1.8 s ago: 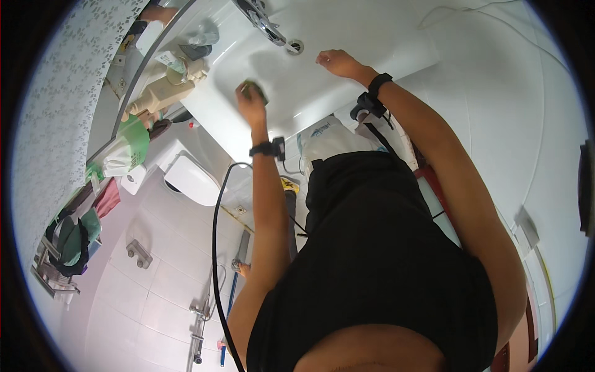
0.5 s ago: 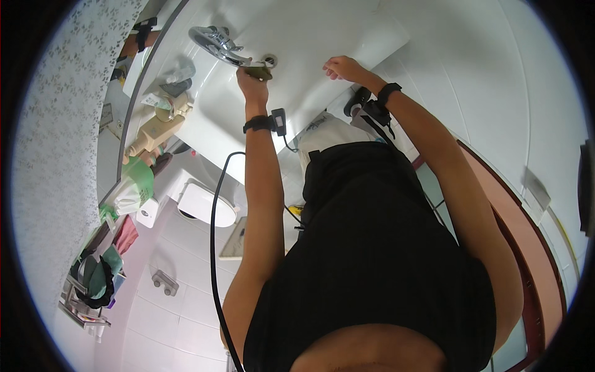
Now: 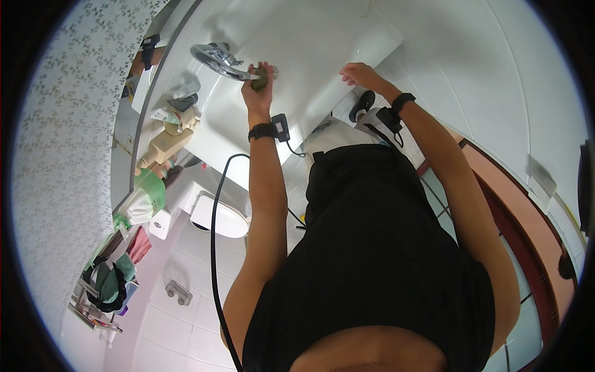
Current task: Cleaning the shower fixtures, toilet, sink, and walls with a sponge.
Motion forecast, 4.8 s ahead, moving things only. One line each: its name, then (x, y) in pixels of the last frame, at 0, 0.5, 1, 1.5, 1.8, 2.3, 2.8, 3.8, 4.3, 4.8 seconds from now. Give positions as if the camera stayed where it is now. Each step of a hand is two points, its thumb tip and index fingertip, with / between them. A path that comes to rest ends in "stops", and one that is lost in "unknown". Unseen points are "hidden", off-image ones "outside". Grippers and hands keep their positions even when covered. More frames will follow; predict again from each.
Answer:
green scouring sponge: (258, 79) (244, 77) (256, 76) (333, 74) (383, 80) (454, 97) (469, 110) (520, 166) (522, 179) (523, 168)
left hand: (245, 69)/(252, 66) (235, 65)/(242, 57) (243, 63)/(247, 63) (222, 68)/(232, 77) (265, 51)/(272, 59) (454, 91)/(445, 84) (472, 92)/(470, 91) (553, 127)/(557, 135) (556, 116)/(555, 120) (551, 112)/(551, 117)
right hand: (343, 68)/(340, 74) (361, 70)/(357, 75) (377, 75)/(373, 78) (409, 97)/(403, 98) (423, 102)/(416, 102) (452, 96)/(448, 83) (462, 112)/(468, 101) (524, 174)/(524, 172) (527, 182)/(528, 174) (528, 171)/(530, 165)

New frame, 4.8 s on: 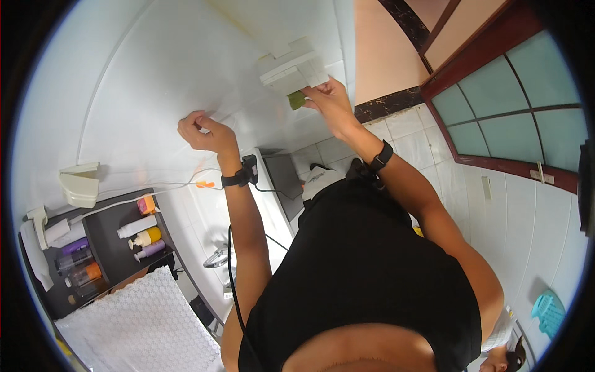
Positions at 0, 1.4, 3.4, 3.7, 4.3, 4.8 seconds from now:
green scouring sponge: (297, 99) (269, 110) (344, 101) (370, 64) (381, 68) (383, 50)
left hand: (198, 118)/(203, 112) (185, 139)/(186, 134) (183, 143)/(185, 139) (184, 142)/(186, 138) stops
right hand: (303, 87)/(299, 80) (274, 110)/(271, 104) (348, 96)/(344, 95) (376, 64)/(370, 54) (384, 49)/(390, 47) (383, 20)/(371, 29)

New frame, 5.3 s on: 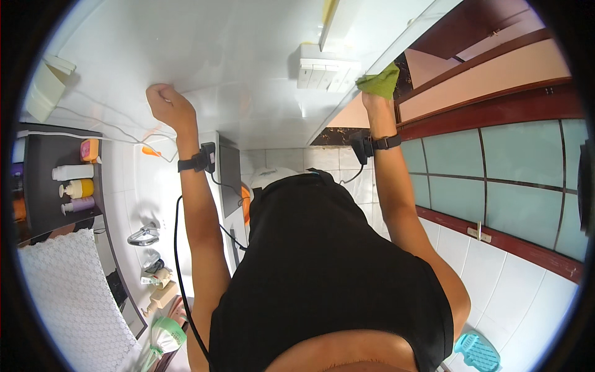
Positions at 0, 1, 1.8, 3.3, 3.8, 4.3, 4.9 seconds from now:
green scouring sponge: (380, 82) (346, 115) (412, 59) hidden hidden hidden (348, 115)
left hand: (164, 89)/(168, 85) (149, 80)/(152, 75) (157, 75)/(164, 71) (155, 75)/(163, 69) (152, 78)/(160, 72) (154, 80)/(161, 73) (159, 80)/(165, 73)
right hand: (387, 55)/(378, 48) (364, 97)/(363, 92) (415, 55)/(415, 48) unknown

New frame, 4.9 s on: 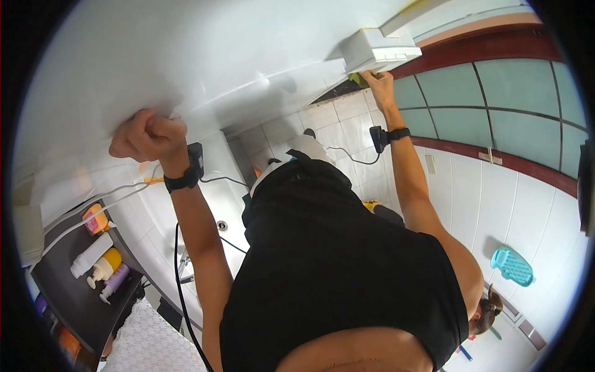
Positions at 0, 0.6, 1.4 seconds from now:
green scouring sponge: (357, 77) (337, 91) (335, 82)
left hand: (148, 122)/(152, 110) (142, 128)/(146, 120) (141, 124)/(148, 112)
right hand: (360, 70)/(361, 70) (335, 86)/(341, 81) (340, 76)/(338, 78)

